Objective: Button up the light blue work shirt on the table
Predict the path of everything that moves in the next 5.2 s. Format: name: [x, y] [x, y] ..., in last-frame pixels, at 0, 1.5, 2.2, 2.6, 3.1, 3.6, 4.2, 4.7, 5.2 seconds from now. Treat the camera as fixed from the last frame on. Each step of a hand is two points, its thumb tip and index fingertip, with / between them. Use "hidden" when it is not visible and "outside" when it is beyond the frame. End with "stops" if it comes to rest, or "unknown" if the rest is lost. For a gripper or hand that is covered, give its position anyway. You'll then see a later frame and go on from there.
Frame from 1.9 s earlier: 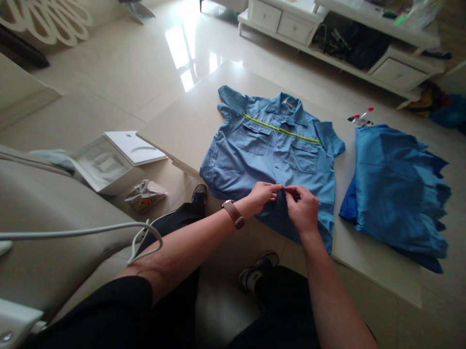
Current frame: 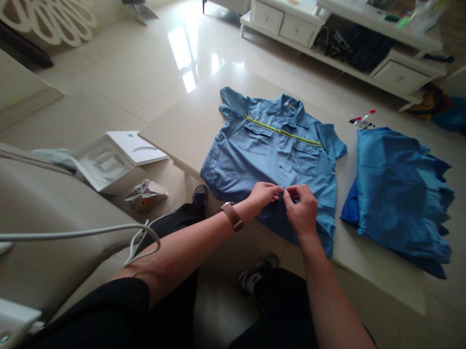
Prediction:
left hand: [283, 191]/[283, 194] [288, 190]/[282, 196] [290, 189]/[285, 194] [287, 187]/[283, 191] [293, 189]/[284, 195] [289, 194]/[280, 200] [290, 192]/[282, 196] [283, 192]/[280, 197] [286, 193]/[283, 198]

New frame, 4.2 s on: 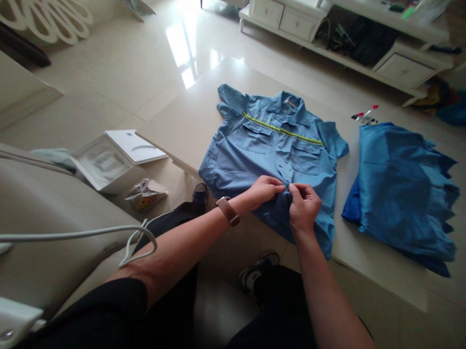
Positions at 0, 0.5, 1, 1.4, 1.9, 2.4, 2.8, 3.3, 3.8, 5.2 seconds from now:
light blue work shirt with yellow stripe: [276, 154] [276, 155] [276, 155] [275, 156] [276, 156] [276, 157] [274, 161] [274, 162] [273, 162] [270, 167]
left hand: [289, 189]/[281, 193] [282, 190]/[279, 194] [285, 190]/[282, 196] [282, 192]/[283, 195] [286, 193]/[280, 197] [281, 198]/[274, 201] [274, 211]/[269, 212] [265, 193]/[266, 190] [263, 198]/[264, 196] [261, 201]/[262, 201]
right hand: [291, 184]/[290, 187] [285, 186]/[285, 186] [287, 185]/[288, 188] [287, 187]/[290, 188] [286, 187]/[289, 189] [284, 187]/[285, 187] [279, 190]/[279, 190] [277, 194]/[277, 194] [272, 199]/[270, 198] [266, 210]/[267, 207]

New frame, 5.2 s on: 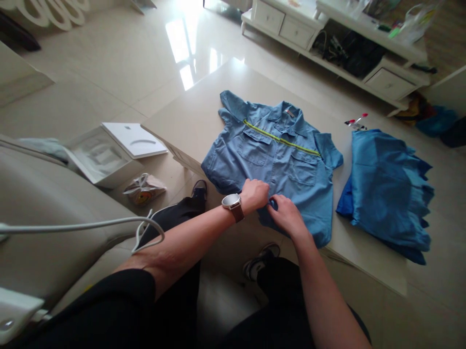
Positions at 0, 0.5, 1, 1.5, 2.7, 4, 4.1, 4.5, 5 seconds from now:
left hand: [264, 195]/[264, 195] [263, 185]/[263, 188] [264, 184]/[263, 187] [267, 186]/[268, 188] [269, 189]/[269, 191] stops
right hand: [268, 204]/[268, 202] [266, 194]/[264, 184] [274, 195]/[274, 192] [271, 196]/[270, 193] stops

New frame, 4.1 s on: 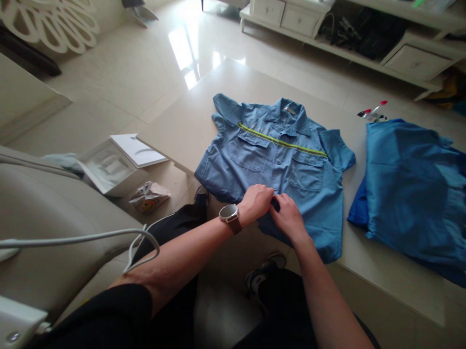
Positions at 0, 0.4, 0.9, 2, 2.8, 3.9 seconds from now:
right hand: [269, 204]/[269, 201] [270, 204]/[269, 201] [269, 203]/[269, 201] [281, 205]/[272, 189] [277, 208]/[269, 198] [273, 201]/[275, 191]

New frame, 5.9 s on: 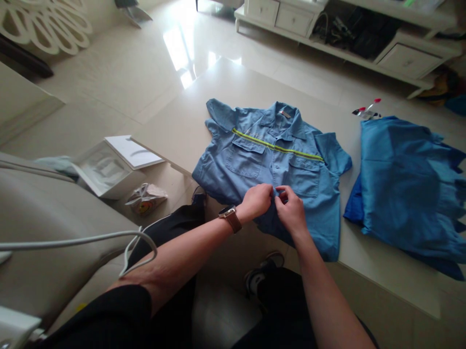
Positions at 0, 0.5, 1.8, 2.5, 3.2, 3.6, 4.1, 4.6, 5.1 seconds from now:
left hand: [268, 195]/[271, 196] [269, 195]/[274, 195] [278, 196]/[277, 197] [276, 191]/[273, 193] [273, 200]/[278, 195] [274, 202]/[277, 196] [275, 201]/[277, 201] [275, 197]/[276, 199] [274, 195]/[276, 196]

